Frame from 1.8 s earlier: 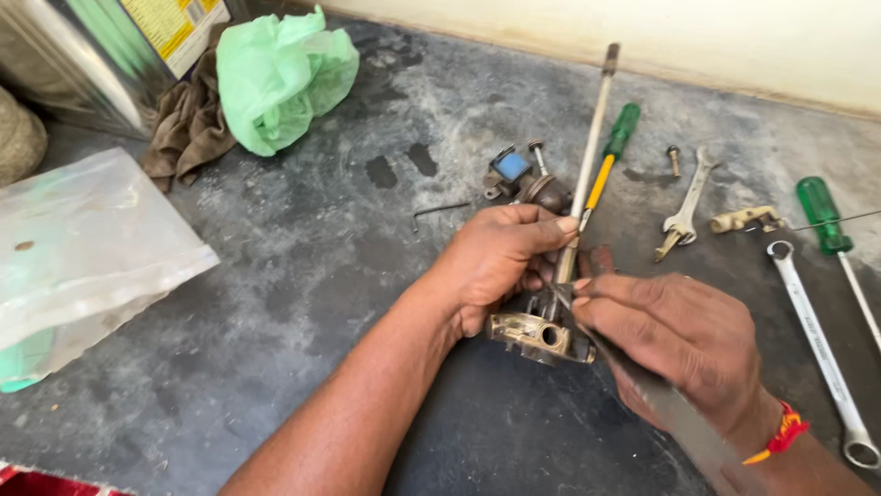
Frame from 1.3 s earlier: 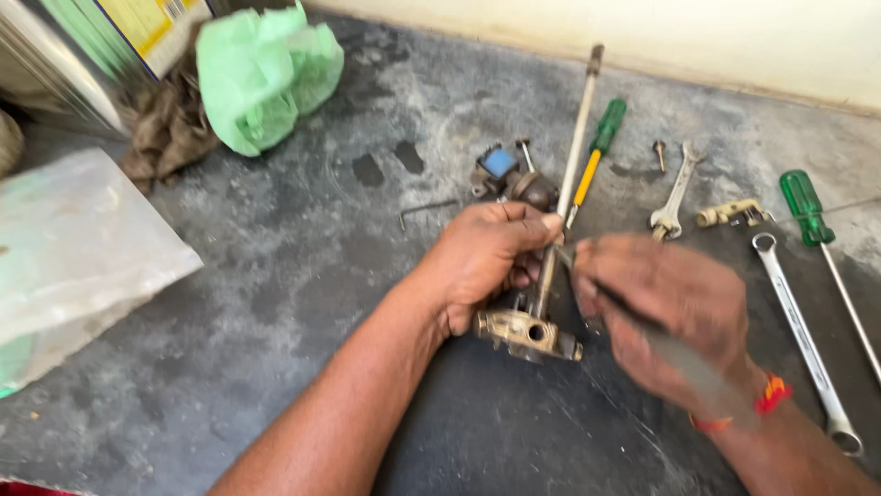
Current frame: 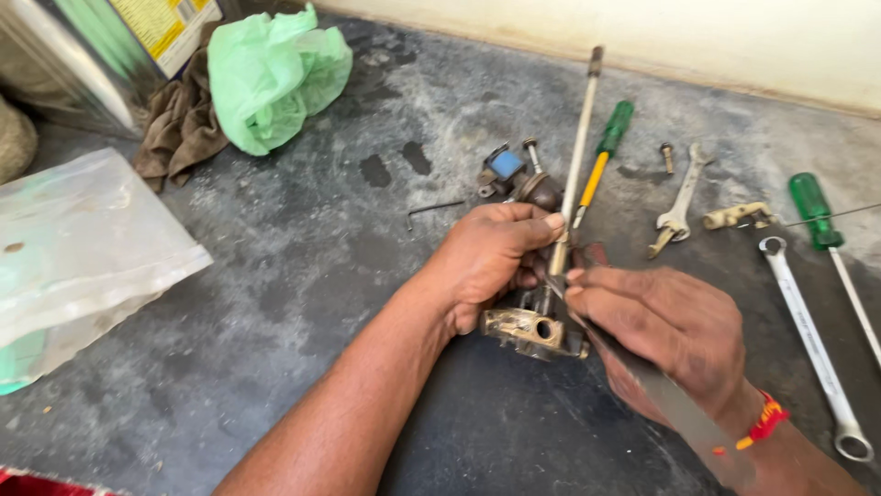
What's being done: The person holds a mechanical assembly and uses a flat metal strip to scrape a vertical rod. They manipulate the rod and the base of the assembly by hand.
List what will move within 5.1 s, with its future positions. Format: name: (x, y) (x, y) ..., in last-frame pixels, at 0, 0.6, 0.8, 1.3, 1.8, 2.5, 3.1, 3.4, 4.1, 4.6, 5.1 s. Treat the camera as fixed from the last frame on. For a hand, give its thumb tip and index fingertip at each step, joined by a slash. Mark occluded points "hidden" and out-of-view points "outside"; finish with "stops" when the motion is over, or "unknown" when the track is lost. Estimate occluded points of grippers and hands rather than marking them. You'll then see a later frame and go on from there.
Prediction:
flat dark metal strip: (650, 386) (648, 382) (665, 351) (677, 344) (669, 365) (665, 383) (663, 372) (652, 371) (682, 318) (679, 320) (695, 233)
left hand: (560, 217)/(563, 241) (559, 219)/(561, 244) (558, 222)/(563, 239) (576, 227)/(567, 252) (570, 225)/(564, 243) (564, 214)/(565, 235) (565, 216)/(562, 240) (565, 221)/(559, 244) (555, 222)/(565, 245) (562, 224)/(565, 246) (546, 212)/(549, 227)
right hand: (578, 289)/(580, 278) (574, 292)/(569, 287) (582, 280)/(585, 267) (582, 292)/(592, 276) (588, 293)/(578, 293) (581, 323)/(589, 303) (586, 294)/(588, 284) (576, 295)/(581, 284) (592, 277)/(600, 266) (604, 272)/(603, 258) (626, 223)/(634, 216)

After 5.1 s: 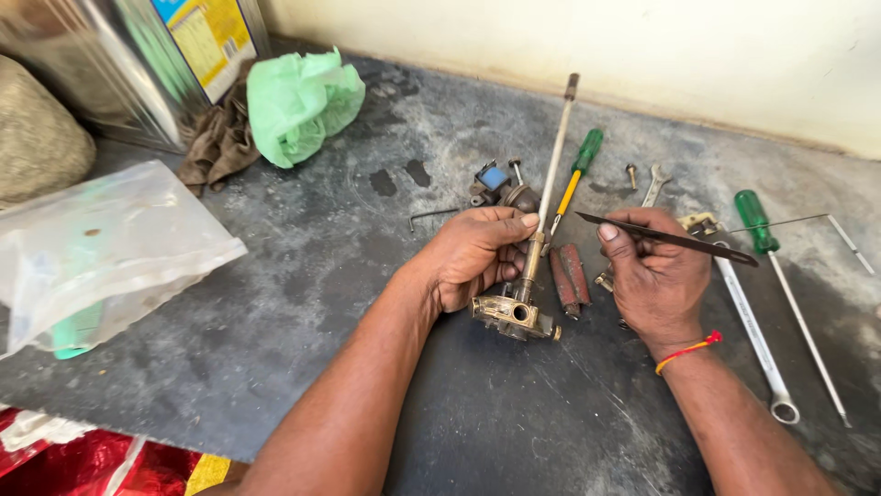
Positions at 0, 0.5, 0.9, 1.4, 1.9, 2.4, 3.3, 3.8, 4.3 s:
brass pump assembly with long rod: (537, 242) (510, 244) (501, 234) (522, 252) (539, 256) stops
flat dark metal strip: (668, 238) (640, 231) (636, 207) (652, 271) (679, 366) (657, 373) (656, 354) (635, 382) (640, 344)
left hand: (533, 220)/(536, 234) (506, 227)/(509, 237) (497, 216)/(504, 226) (520, 230)/(529, 238) (534, 235)/(542, 238) (533, 231)/(541, 235) (539, 234)/(544, 240) (536, 234)/(543, 240) (543, 239)/(546, 249)
right hand: (607, 230)/(613, 224) (597, 226)/(596, 229) (592, 214)/(599, 216) (593, 265)/(593, 245) (582, 311)/(594, 303) (564, 321)/(570, 315) (575, 315)/(581, 307) (553, 321)/(555, 315) (568, 293)/(565, 286)

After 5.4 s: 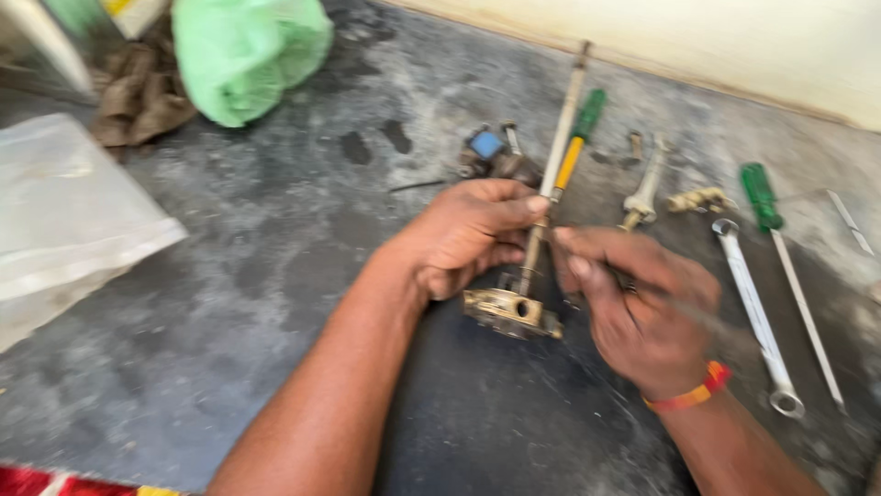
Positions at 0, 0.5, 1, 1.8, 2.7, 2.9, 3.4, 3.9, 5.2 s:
flat dark metal strip: (661, 296) (661, 328) (666, 283) (667, 258) (646, 198) (637, 211) (642, 206) (647, 207) (631, 221)
right hand: (580, 263)/(573, 246) (580, 288)/(581, 280) (587, 248)/(581, 229) (577, 240)/(572, 224) (588, 222)/(579, 227) (579, 231)/(576, 225) (582, 237)/(581, 227) (584, 226)/(577, 228) (569, 241)/(565, 238)

